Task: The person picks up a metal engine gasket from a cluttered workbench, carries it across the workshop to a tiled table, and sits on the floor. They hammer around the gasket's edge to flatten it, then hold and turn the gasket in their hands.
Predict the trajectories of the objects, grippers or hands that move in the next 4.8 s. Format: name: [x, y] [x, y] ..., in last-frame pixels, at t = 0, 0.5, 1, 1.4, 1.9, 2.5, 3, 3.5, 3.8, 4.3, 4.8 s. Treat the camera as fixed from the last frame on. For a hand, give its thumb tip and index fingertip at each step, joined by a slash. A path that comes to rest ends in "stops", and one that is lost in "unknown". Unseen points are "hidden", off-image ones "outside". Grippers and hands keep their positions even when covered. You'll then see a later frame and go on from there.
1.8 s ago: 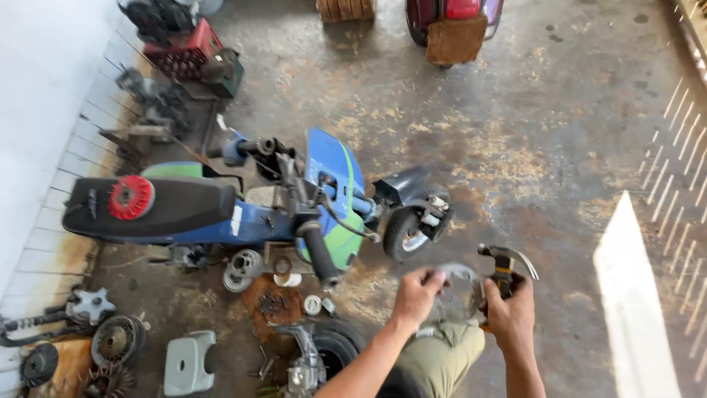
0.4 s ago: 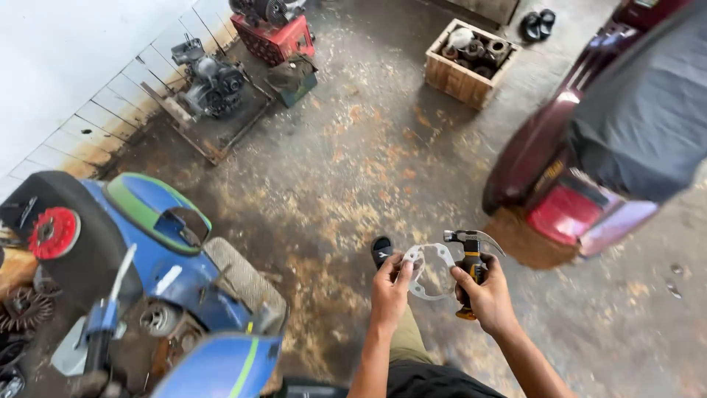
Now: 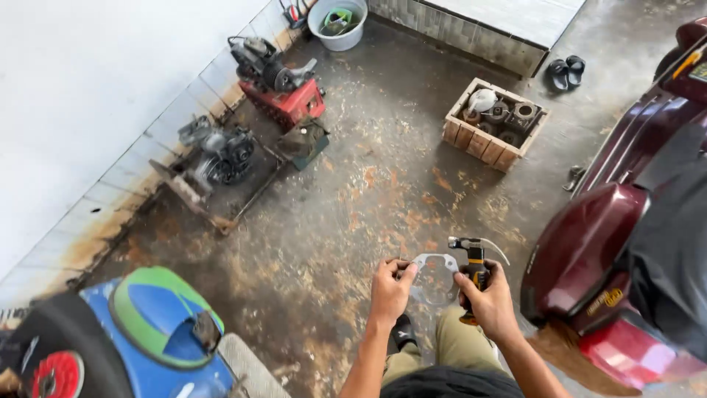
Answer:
claw hammer with black and yellow handle: [475, 273] [465, 68] outside outside outside outside outside outside outside outside outside
silver metal ring gasket: [434, 279] [432, 76] outside outside outside [450, 2] outside [454, 3] stops
left hand: [414, 268]/[414, 270] [422, 61]/[418, 70] outside outside outside outside outside [454, 5]/outside stops
right hand: [460, 277]/[472, 268] [451, 65]/[464, 68] outside outside outside [459, 2]/[468, 1] outside outside outside outside outside

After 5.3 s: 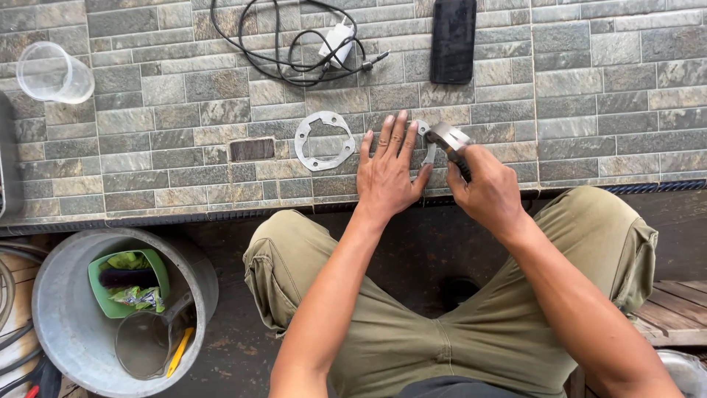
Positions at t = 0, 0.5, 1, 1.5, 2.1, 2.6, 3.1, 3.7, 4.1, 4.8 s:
claw hammer with black and yellow handle: [455, 154] [476, 154] [462, 156] [456, 157] [457, 157] [457, 151] [468, 145] [463, 154] [460, 151] [468, 158]
left hand: [430, 166]/[414, 121] [432, 166]/[415, 124] [432, 171]/[415, 123] [432, 171]/[415, 123] [431, 172]/[418, 124] [430, 174]/[418, 124] [431, 173]/[419, 124] [426, 178]/[409, 126] [427, 178]/[409, 126] [422, 183]/[416, 130]
right hand: [447, 162]/[456, 156] [465, 161]/[475, 154] [450, 165]/[461, 156] [448, 164]/[456, 158] [449, 164]/[457, 158] [449, 158]/[457, 153] [461, 153]/[469, 147] [455, 163]/[463, 155] [453, 160]/[460, 153] [457, 168]/[467, 160]

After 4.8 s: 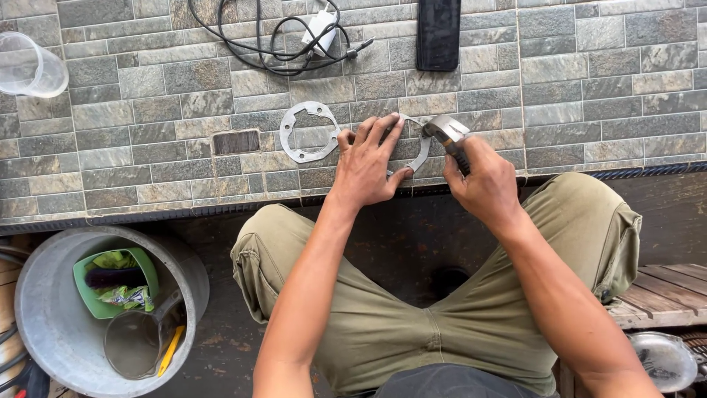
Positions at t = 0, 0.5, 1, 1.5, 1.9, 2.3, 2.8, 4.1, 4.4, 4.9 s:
claw hammer with black and yellow handle: [454, 146] [455, 140] [453, 141] [454, 137] [449, 140] [448, 137] [456, 129] [451, 140] [456, 143] [451, 137]
right hand: [443, 156]/[453, 148] [446, 149]/[454, 143] [446, 151]/[452, 145] [447, 147]/[455, 143] [443, 149]/[450, 147] [440, 148]/[449, 143] [447, 142]/[457, 137] [444, 151]/[452, 147] [451, 152]/[458, 147] [446, 147]/[454, 144]

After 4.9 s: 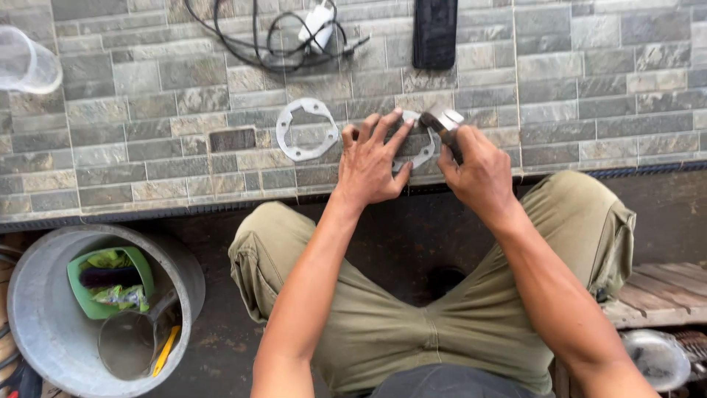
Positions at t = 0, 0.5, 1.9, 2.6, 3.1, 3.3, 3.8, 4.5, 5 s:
claw hammer with black and yellow handle: [447, 135] [449, 132] [456, 134] [467, 131] [452, 134] [453, 133] [452, 135] [463, 135] [447, 138]
right hand: [442, 145]/[450, 142] [442, 142]/[455, 141] [448, 147]/[457, 139] [459, 145]/[468, 137] [443, 145]/[452, 142] [444, 148]/[455, 139] [445, 146]/[452, 139] [453, 147]/[463, 139] [441, 150]/[448, 144]

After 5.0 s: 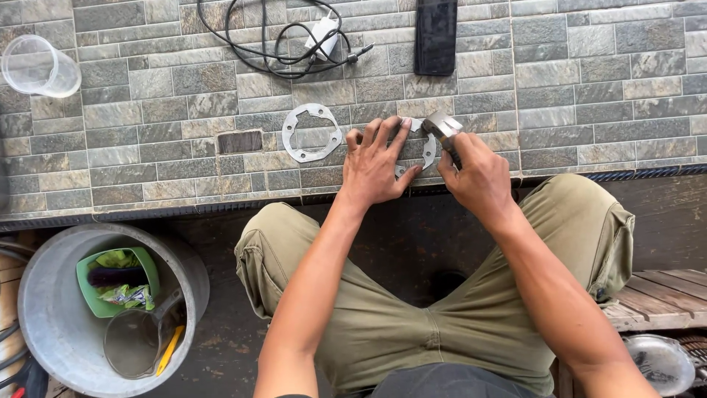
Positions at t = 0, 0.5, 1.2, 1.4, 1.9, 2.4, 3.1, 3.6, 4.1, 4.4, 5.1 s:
claw hammer with black and yellow handle: [447, 140] [469, 130] [449, 137] [444, 134] [464, 129] [436, 138] [455, 133] [442, 137] [461, 136] [448, 137] [448, 142]
right hand: [441, 153]/[449, 147] [461, 144]/[477, 141] [444, 146]/[451, 145] [438, 144]/[445, 139] [459, 143]/[469, 138] [432, 148]/[438, 144] [449, 143]/[454, 138] [437, 147]/[441, 142] [455, 148]/[462, 142] [443, 148]/[448, 141] [441, 152]/[447, 147]

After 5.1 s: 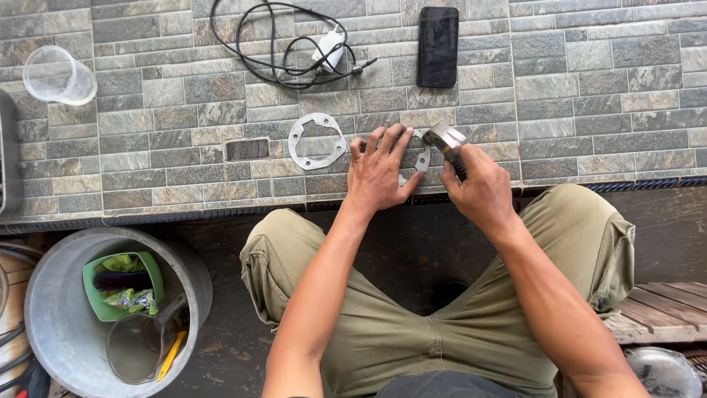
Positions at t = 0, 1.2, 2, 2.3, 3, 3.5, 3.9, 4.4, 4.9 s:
claw hammer with black and yellow handle: [451, 151] [475, 138] [466, 150] [468, 153] [507, 126] [515, 135] stops
silver metal ring gasket: [405, 157] [407, 151] [408, 152] [408, 152] [404, 155] [405, 165] [408, 167] [431, 167] [440, 174]
left hand: [421, 175]/[409, 131] [424, 168]/[402, 120] [419, 169]/[405, 122] [419, 171]/[405, 123] [419, 170]/[396, 114] [396, 151]/[398, 133] [393, 152]/[389, 132] [413, 174]/[414, 168] [435, 189]/[435, 179]
right hand: [444, 161]/[450, 157] [463, 149]/[471, 143] [450, 156]/[454, 152] [450, 159]/[456, 153] [483, 140]/[489, 121] [449, 148]/[456, 139] [420, 165]/[429, 149] [444, 173]/[448, 167] [460, 171]/[460, 180]

